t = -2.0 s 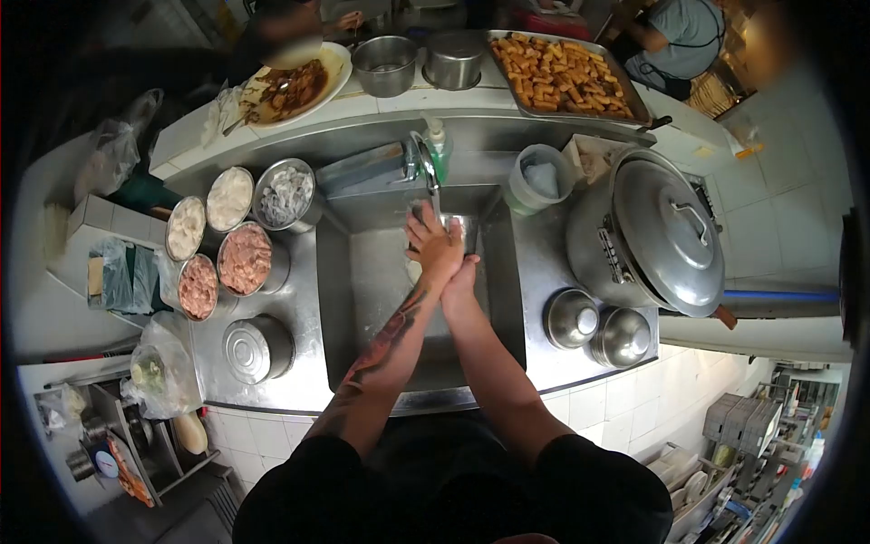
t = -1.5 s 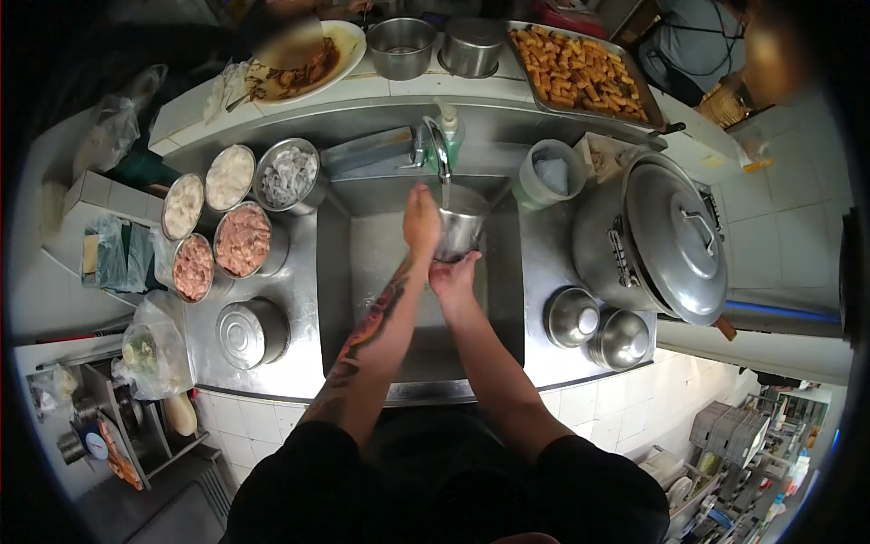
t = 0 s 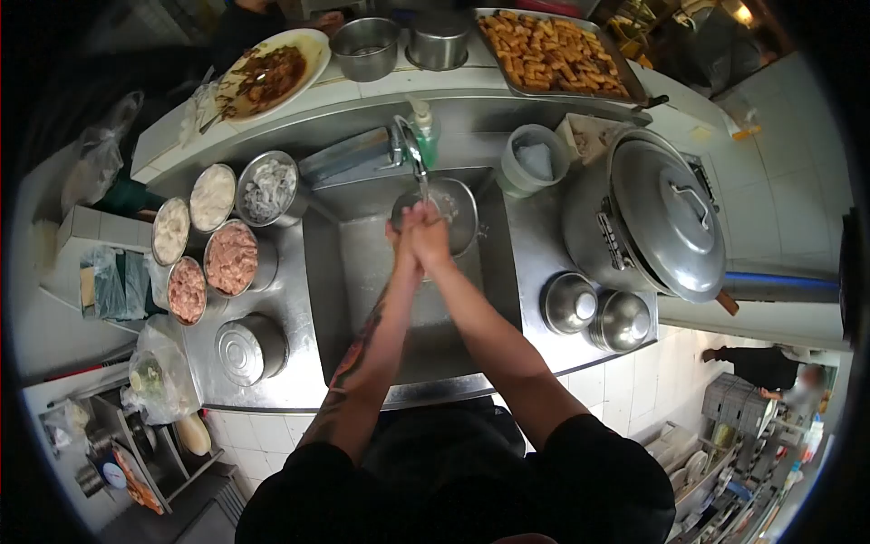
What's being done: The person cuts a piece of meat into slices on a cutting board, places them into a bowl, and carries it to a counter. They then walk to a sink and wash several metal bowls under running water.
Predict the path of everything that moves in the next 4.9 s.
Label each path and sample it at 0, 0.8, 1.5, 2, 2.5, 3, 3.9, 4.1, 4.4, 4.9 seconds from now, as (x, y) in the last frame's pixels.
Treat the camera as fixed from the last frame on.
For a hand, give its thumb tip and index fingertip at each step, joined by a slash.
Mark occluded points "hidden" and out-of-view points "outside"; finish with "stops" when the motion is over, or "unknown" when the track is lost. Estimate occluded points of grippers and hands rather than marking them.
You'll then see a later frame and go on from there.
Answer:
stainless steel pot: (440, 218) (420, 218) (427, 218) (429, 254) (422, 217) (441, 240) (260, 342) (231, 356) stops
left hand: (410, 213)/(404, 204) (381, 217)/(406, 218) (392, 224)/(418, 228) (420, 250)/(402, 233) (381, 229)/(407, 231) (380, 278)/(388, 280) (236, 351)/(202, 343) (208, 360)/(191, 357) (209, 349)/(199, 344) (299, 321)/(290, 303)
right hand: (416, 202)/(417, 201) (392, 227)/(400, 240) (417, 193)/(405, 212) (463, 238)/(445, 245) (390, 240)/(395, 230) (443, 266)/(439, 260) (286, 295)/(280, 291) (248, 329)/(253, 311) (361, 290)/(363, 279) (401, 273)/(403, 274)

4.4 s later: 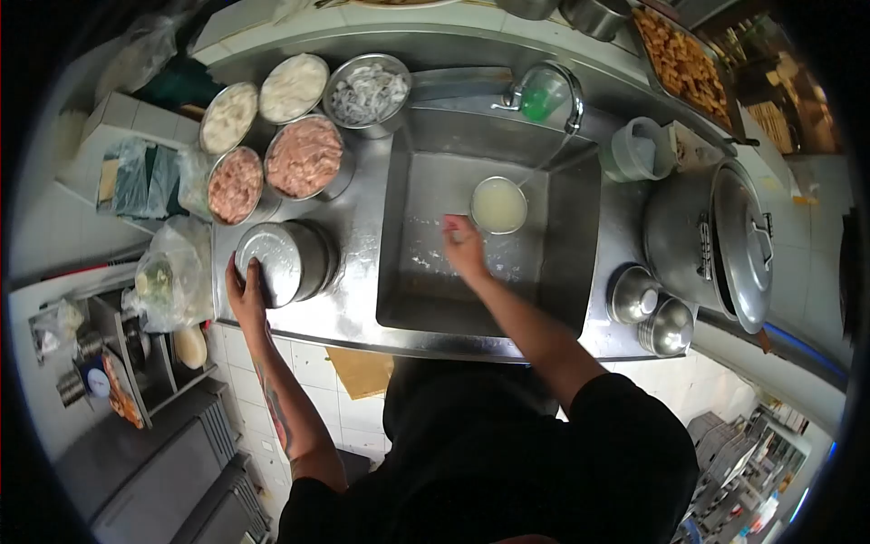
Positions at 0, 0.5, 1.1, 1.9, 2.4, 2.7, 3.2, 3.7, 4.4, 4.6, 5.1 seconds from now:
stainless steel pot: (498, 205) (494, 209) (508, 219) (547, 182) (557, 175) (546, 186) (549, 179) (543, 216) (566, 187) (549, 191) (527, 159)
left hand: (251, 256)/(237, 249) (388, 242)/(382, 218) (518, 173)/(505, 178) (578, 169)/(575, 151) (545, 147)/(528, 125) (527, 141)/(501, 139) (522, 138)/(528, 124) (554, 177)/(554, 178) (567, 154)/(567, 134) (522, 150)/(525, 140) (480, 149)/(507, 155)
right hand: (441, 225)/(445, 214) (472, 219)/(473, 220) (527, 187)/(522, 197) (573, 138)/(547, 144) (568, 192)/(550, 174) (549, 201)/(517, 184) (574, 205)/(550, 188) (560, 171)/(559, 189) (603, 184)/(585, 175) (593, 184)/(575, 180) (489, 182)/(493, 179)

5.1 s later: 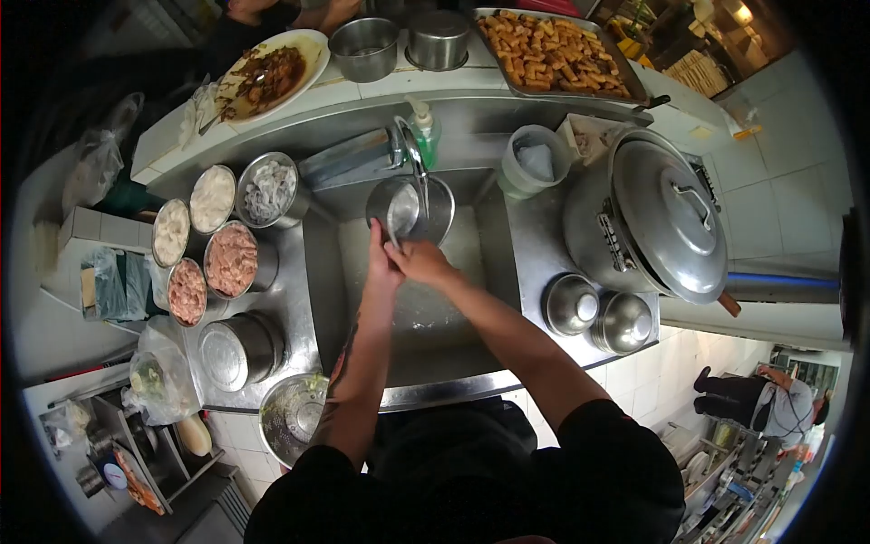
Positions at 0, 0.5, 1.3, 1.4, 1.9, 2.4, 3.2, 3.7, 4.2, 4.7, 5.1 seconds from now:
stainless steel pot: (412, 212) (422, 208) (416, 217) (407, 210) (411, 212) (424, 212) (427, 219) (420, 225) (421, 285) (422, 303) (422, 309)
left hand: (370, 216)/(399, 212) (375, 202)/(401, 193) (380, 213)/(397, 214) (374, 200)/(390, 198) (375, 214)/(393, 210) (387, 203)/(411, 203) (389, 224)/(405, 221) (379, 215)/(390, 213) (419, 254)/(418, 238) (401, 288)/(394, 264) (388, 300)/(397, 301)
right hand: (384, 244)/(397, 237) (385, 223)/(389, 223) (396, 222)/(378, 230) (388, 253)/(391, 233) (392, 253)/(394, 244) (395, 246)/(407, 234) (412, 209)/(392, 222) (426, 223)/(411, 231) (458, 250)/(441, 253) (456, 269)/(439, 271) (463, 286)/(461, 281)

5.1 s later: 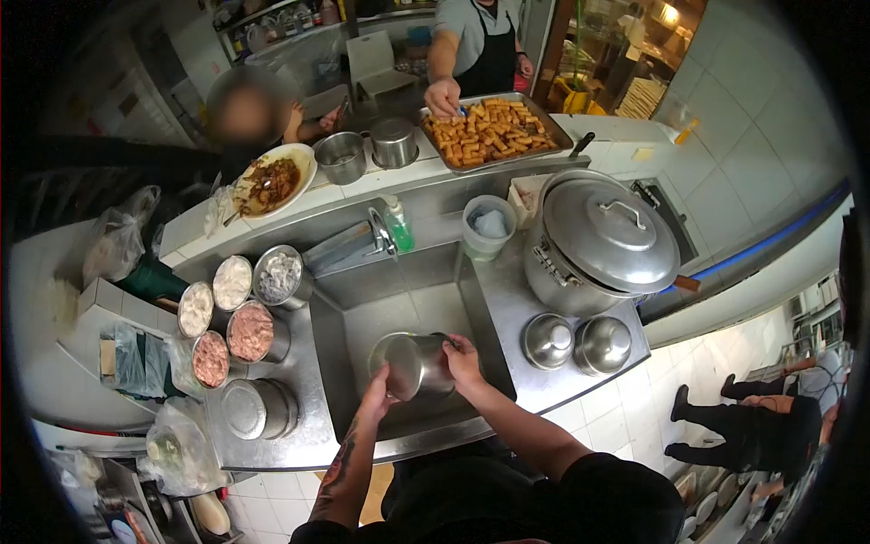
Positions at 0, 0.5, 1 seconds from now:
stainless steel pot: (415, 364) (380, 364) (402, 379)
left hand: (385, 359)/(394, 363) (335, 364)/(366, 354) (382, 378)/(382, 373)
right hand: (445, 338)/(443, 335) (433, 321)/(415, 324) (437, 358)/(433, 353)

